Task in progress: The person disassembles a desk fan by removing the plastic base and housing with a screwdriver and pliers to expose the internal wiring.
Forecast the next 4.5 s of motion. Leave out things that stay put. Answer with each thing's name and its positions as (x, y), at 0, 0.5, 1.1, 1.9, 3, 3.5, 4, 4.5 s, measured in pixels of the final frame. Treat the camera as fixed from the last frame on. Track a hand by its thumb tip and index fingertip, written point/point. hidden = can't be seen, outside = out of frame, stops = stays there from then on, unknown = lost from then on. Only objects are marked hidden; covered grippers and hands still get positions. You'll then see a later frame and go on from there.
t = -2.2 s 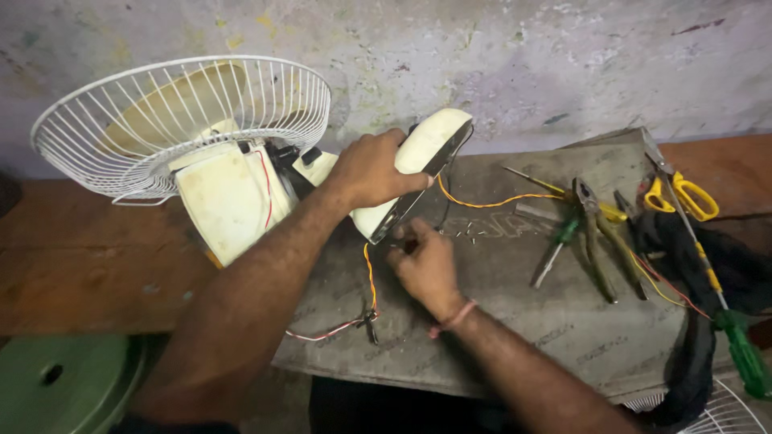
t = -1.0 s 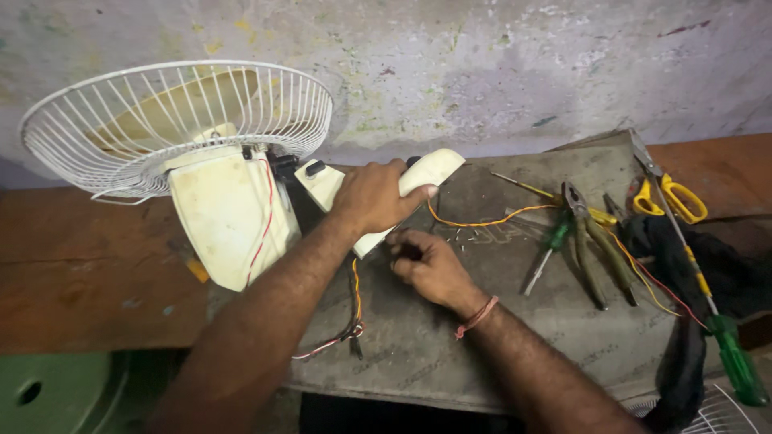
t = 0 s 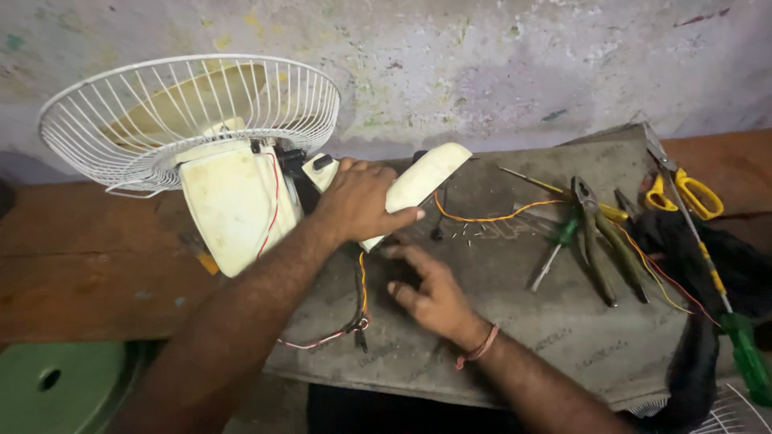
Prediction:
short green-handled screwdriver: (558, 246) (558, 246) (552, 269) (575, 207) (575, 194) (578, 195) (592, 178) (578, 166)
left hand: (417, 218)/(388, 190) (414, 216)/(395, 185) (412, 224)/(386, 199) (419, 212)/(392, 192) (421, 212)/(400, 184) stops
right hand: (395, 291)/(388, 259) (405, 292)/(406, 272) (560, 262)/(545, 239) (521, 198)/(516, 170) (502, 186)/(495, 171) (501, 189)/(498, 178) (501, 183)/(499, 171) (495, 182)/(485, 174)

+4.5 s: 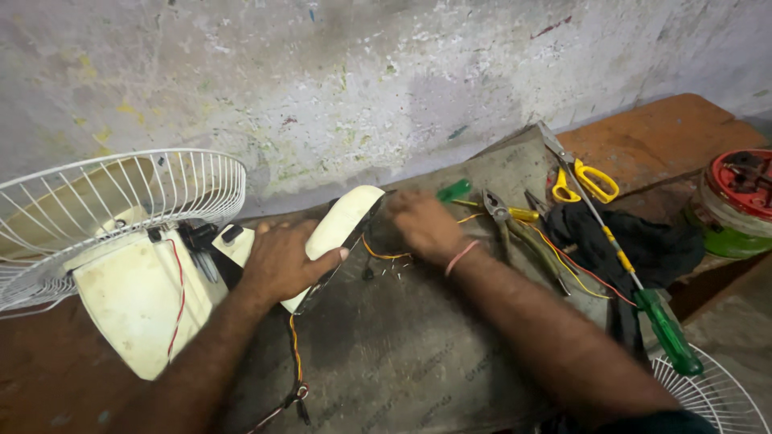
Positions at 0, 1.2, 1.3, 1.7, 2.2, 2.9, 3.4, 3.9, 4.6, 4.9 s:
short green-handled screwdriver: (438, 197) (436, 292) stops
yellow-handled screwdriver: (481, 207) (470, 213) (475, 210) (538, 156) (402, 276) (401, 279) (392, 260) (413, 260) (402, 252) (407, 256)
left hand: (343, 255)/(319, 236) (335, 215)/(331, 214) (334, 218)/(330, 224) (348, 265)/(329, 194) (364, 241)/(323, 218) (364, 236)/(320, 221) (350, 251)/(322, 226) (334, 241)/(320, 225) (330, 232)/(316, 228) (330, 233)/(315, 230)
right hand: (408, 212)/(398, 207) (521, 220)/(516, 206) (520, 223)/(519, 198) (600, 209)/(614, 177) (444, 297)/(444, 273) (435, 300)/(435, 277) (408, 265)/(397, 240) (365, 246)/(375, 240) (372, 246)/(379, 241) (373, 248)/(381, 243)

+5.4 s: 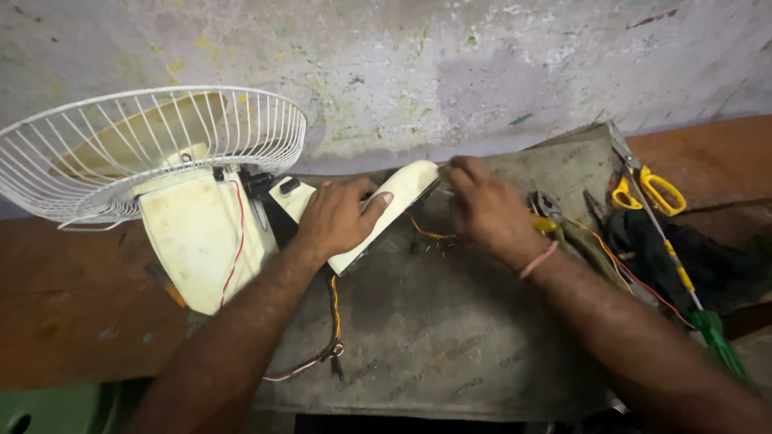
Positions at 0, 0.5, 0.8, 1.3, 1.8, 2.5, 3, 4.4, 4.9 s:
yellow-handled screwdriver: (528, 219) (510, 226) (545, 186) (594, 225) stops
flat metal file: hidden hidden hidden (510, 219) (507, 221) (528, 224) hidden (392, 268) (392, 270)
left hand: (389, 196)/(373, 193) (391, 196)/(375, 197) (396, 207)/(381, 171) (381, 265)/(367, 194) (378, 268)/(364, 197) (350, 249)/(341, 218) (376, 264)/(359, 206) (367, 254)/(364, 207) (368, 257)/(364, 207)
right hand: (450, 200)/(445, 173) (446, 213)/(435, 184) (528, 169)/(528, 158) (530, 229)/(530, 224) (529, 225)/(514, 206) (544, 232)/(535, 221) (530, 209)/(534, 193) (395, 283)/(397, 283) (395, 285)/(395, 289)

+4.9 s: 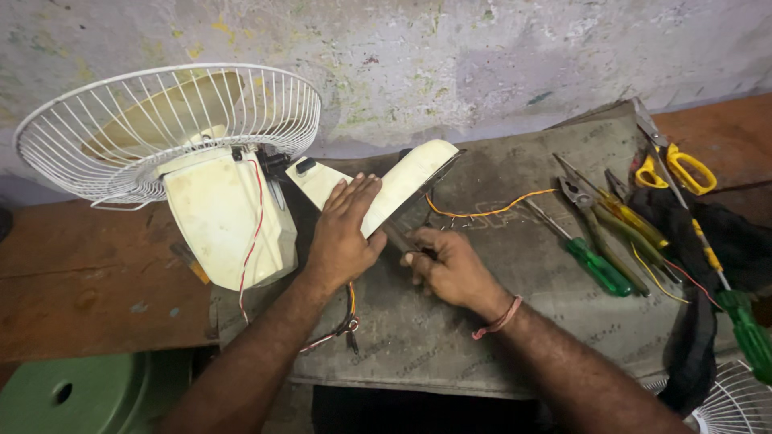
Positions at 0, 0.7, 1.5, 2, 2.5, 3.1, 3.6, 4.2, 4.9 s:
flat metal file: (404, 244) (400, 238) (397, 233) (391, 229) (387, 230) (391, 224) (387, 229) (391, 220) (402, 226)
left hand: (381, 230)/(377, 181) (376, 227)/(375, 181) (378, 229)/(377, 180) (381, 233)/(377, 178) (382, 230)/(377, 178) (383, 231)/(379, 177) (381, 231)/(377, 176) (382, 218)/(385, 206) (385, 226)/(384, 185)
right hand: (407, 259)/(407, 262) (405, 251)/(403, 244) (395, 243)/(400, 241) (392, 240)/(390, 231) (395, 243)/(399, 237) (395, 233)/(397, 223) (392, 233)/(401, 227) (390, 227)/(396, 216) (410, 234)/(416, 253)

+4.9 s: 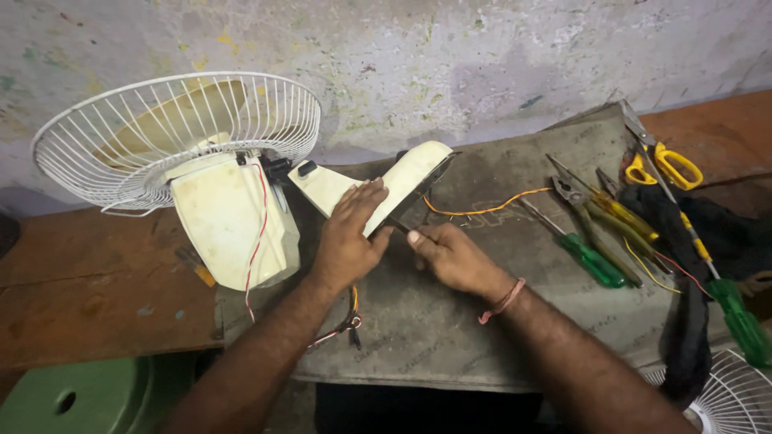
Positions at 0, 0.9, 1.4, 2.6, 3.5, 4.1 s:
right hand: (412, 236)/(418, 255) (402, 241)/(410, 240) (405, 248)/(411, 243) (406, 248)/(412, 229) (429, 248)/(418, 225) (417, 247)/(430, 244)

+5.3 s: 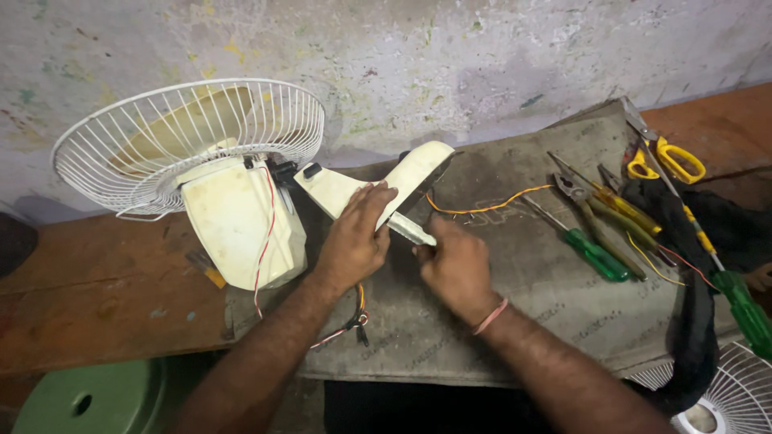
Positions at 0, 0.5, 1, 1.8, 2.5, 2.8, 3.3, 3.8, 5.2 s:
flat metal file: (413, 230) (472, 221) (532, 211) stops
left hand: (384, 226)/(392, 189) (385, 231)/(393, 199) (397, 236)/(402, 214) (409, 224)/(407, 210) (405, 225)/(403, 210) (403, 232)/(403, 219) (405, 231)/(398, 216) (399, 229)/(397, 213) (386, 235)/(376, 181)
right hand: (419, 248)/(431, 236) (439, 246)/(439, 226) (421, 208)/(437, 145) (423, 203)/(422, 143) (426, 204)/(427, 144) (425, 204)/(426, 143) (433, 203)/(434, 143) (431, 203)/(434, 143) (393, 222)/(393, 215)

